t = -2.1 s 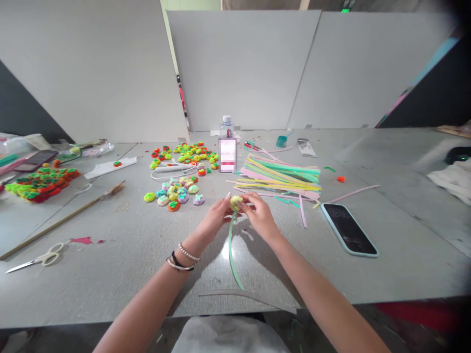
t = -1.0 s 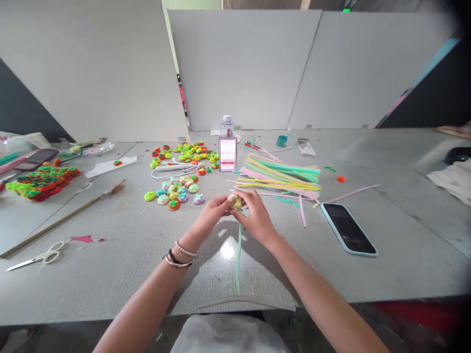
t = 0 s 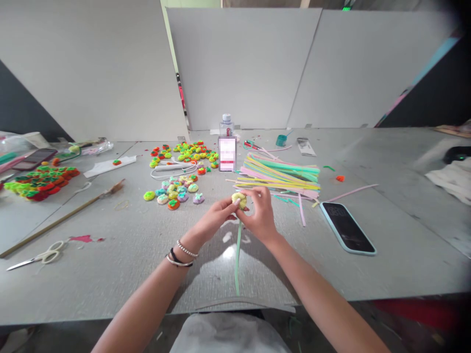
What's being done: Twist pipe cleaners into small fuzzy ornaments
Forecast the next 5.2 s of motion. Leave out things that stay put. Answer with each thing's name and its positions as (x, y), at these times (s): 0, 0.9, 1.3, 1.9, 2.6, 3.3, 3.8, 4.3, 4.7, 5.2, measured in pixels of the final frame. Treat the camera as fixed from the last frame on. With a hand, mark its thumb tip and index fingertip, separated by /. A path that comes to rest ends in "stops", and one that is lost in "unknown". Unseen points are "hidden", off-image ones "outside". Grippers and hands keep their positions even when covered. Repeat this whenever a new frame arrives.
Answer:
yellow fuzzy ornament with green pipe cleaner stem: (238, 201) (237, 203) (241, 203) (244, 204) (238, 200) (238, 204) (234, 198) (234, 200) (232, 196) (224, 195)
left hand: (239, 202)/(247, 203) (243, 207)/(243, 219) (242, 202)/(250, 207) (241, 201)/(250, 208) (237, 199)/(246, 207) (242, 202)/(244, 212) (232, 194)/(236, 190) (233, 196)/(234, 188) (234, 196)/(232, 190) (231, 196)/(228, 188)
right hand: (238, 206)/(239, 192) (237, 213)/(230, 196) (236, 209)/(234, 197) (237, 210)/(237, 199) (241, 202)/(231, 191) (241, 201)/(236, 197) (232, 205)/(235, 187) (235, 200)/(231, 202) (239, 196)/(236, 194) (235, 202)/(232, 207)

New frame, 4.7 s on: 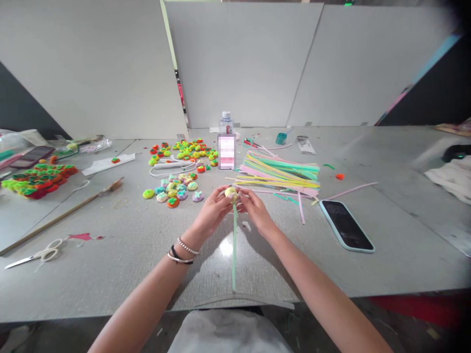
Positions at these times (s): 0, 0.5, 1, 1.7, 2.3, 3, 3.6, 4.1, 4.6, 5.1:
yellow fuzzy ornament with green pipe cleaner stem: (232, 194) (223, 192) (225, 198) (231, 199) (230, 200) (229, 200) (229, 201) (231, 208) (229, 213) (226, 201)
left hand: (234, 194)/(231, 188) (231, 194)/(227, 186) (236, 203)/(232, 196) (236, 203)/(235, 199) (236, 200)/(233, 208) (233, 199)/(231, 210) (235, 204)/(233, 210) (236, 211)/(231, 217) (234, 216)/(228, 221) (233, 201)/(226, 211)
right hand: (239, 193)/(235, 192) (235, 199)/(231, 205) (239, 199)/(239, 202) (240, 196)/(240, 203) (240, 197)/(240, 201) (242, 201)/(235, 202) (241, 205)/(242, 214) (238, 215)/(244, 216) (238, 217)/(239, 220) (240, 202)/(237, 205)

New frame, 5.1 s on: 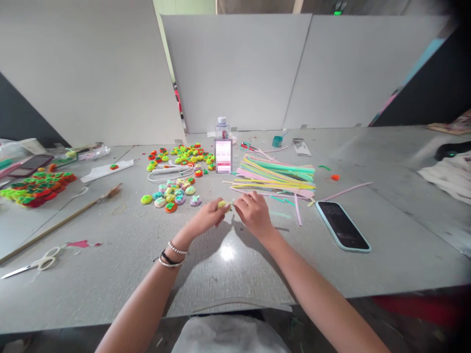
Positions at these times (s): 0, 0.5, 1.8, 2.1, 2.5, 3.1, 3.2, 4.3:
yellow fuzzy ornament with green pipe cleaner stem: (224, 205) (207, 195) (217, 193) stops
bundle of pastel pipe cleaners: (274, 176) (274, 176) (275, 172) (275, 171) (302, 125) (286, 178) stops
left hand: (230, 205)/(223, 215) (213, 193)/(212, 200) (220, 191)/(222, 199) stops
right hand: (237, 205)/(235, 208) (267, 196)/(270, 181) (280, 180)/(278, 169) (278, 179)/(277, 167) (293, 139)/(303, 126) (271, 193)/(269, 175) (257, 220)/(250, 201) (117, 243)/(116, 237)

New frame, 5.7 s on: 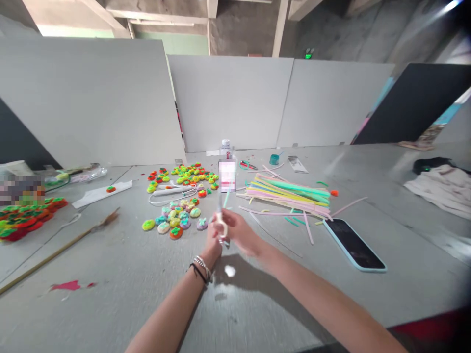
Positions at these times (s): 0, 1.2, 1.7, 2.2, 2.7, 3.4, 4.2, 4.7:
yellow fuzzy ornament with green pipe cleaner stem: (219, 216) (232, 220) (232, 221) (233, 219) (226, 215) (239, 222) (225, 210) (240, 220)
white-handled scissors: (222, 220) (243, 219) (245, 221) (247, 221) (254, 215) (257, 202) stops
left hand: (227, 214)/(234, 220) (233, 215)/(237, 226) (235, 218)/(235, 226) (235, 217)/(235, 226) (226, 212)/(229, 218) (237, 218)/(241, 217) (223, 218)/(223, 214) (241, 228)/(240, 218)
right hand: (212, 228)/(210, 227) (235, 226)/(237, 237) (236, 226)/(239, 239) (236, 225)/(237, 238) (248, 225)/(249, 210) (260, 210)/(255, 201) (255, 210)/(255, 211) (244, 219)/(243, 223)

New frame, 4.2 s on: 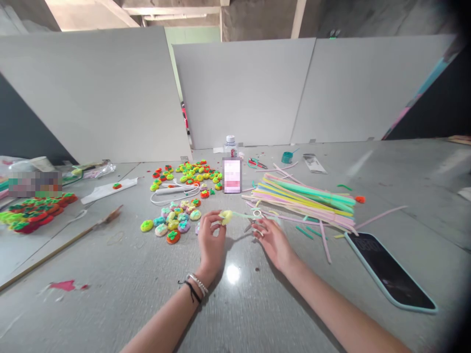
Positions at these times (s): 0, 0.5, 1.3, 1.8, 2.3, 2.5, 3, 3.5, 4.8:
yellow fuzzy ornament with green pipe cleaner stem: (226, 216) (242, 228) (242, 227) (240, 225) (241, 229) (241, 229) (241, 231) (239, 229) (246, 233)
left hand: (223, 225)/(223, 220) (244, 238)/(243, 226) (246, 236)/(245, 223) (240, 229)/(241, 224) (241, 232)/(245, 228) (240, 233)/(244, 229) (240, 237)/(245, 228) (237, 232)/(240, 238) (243, 232)/(245, 239)
right hand: (260, 218)/(261, 218) (247, 228)/(246, 231) (246, 227)/(247, 232) (247, 231)/(249, 230) (247, 232)/(243, 227) (247, 232)/(244, 228) (245, 236)/(242, 236) (245, 236)/(243, 231) (243, 240)/(241, 227)

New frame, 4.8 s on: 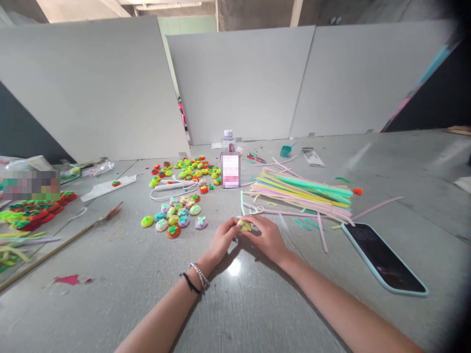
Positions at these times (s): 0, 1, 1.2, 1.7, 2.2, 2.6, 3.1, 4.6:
yellow fuzzy ornament with green pipe cleaner stem: (245, 226) (248, 229) (247, 230) (237, 220) (242, 221) (243, 223) (246, 221) (243, 231)
left hand: (241, 225)/(244, 231) (247, 228)/(252, 232) (248, 230)/(249, 235) (237, 221)/(237, 211) (240, 222)/(240, 217) (241, 222)/(241, 219) (245, 225)/(248, 218) (247, 239)/(250, 232)
right hand: (241, 233)/(240, 220) (251, 234)/(243, 208) (279, 207)/(276, 194) (265, 206)/(262, 203) (252, 223)/(249, 227) (251, 225)/(252, 225) (248, 224)/(255, 221) (245, 229)/(249, 231)

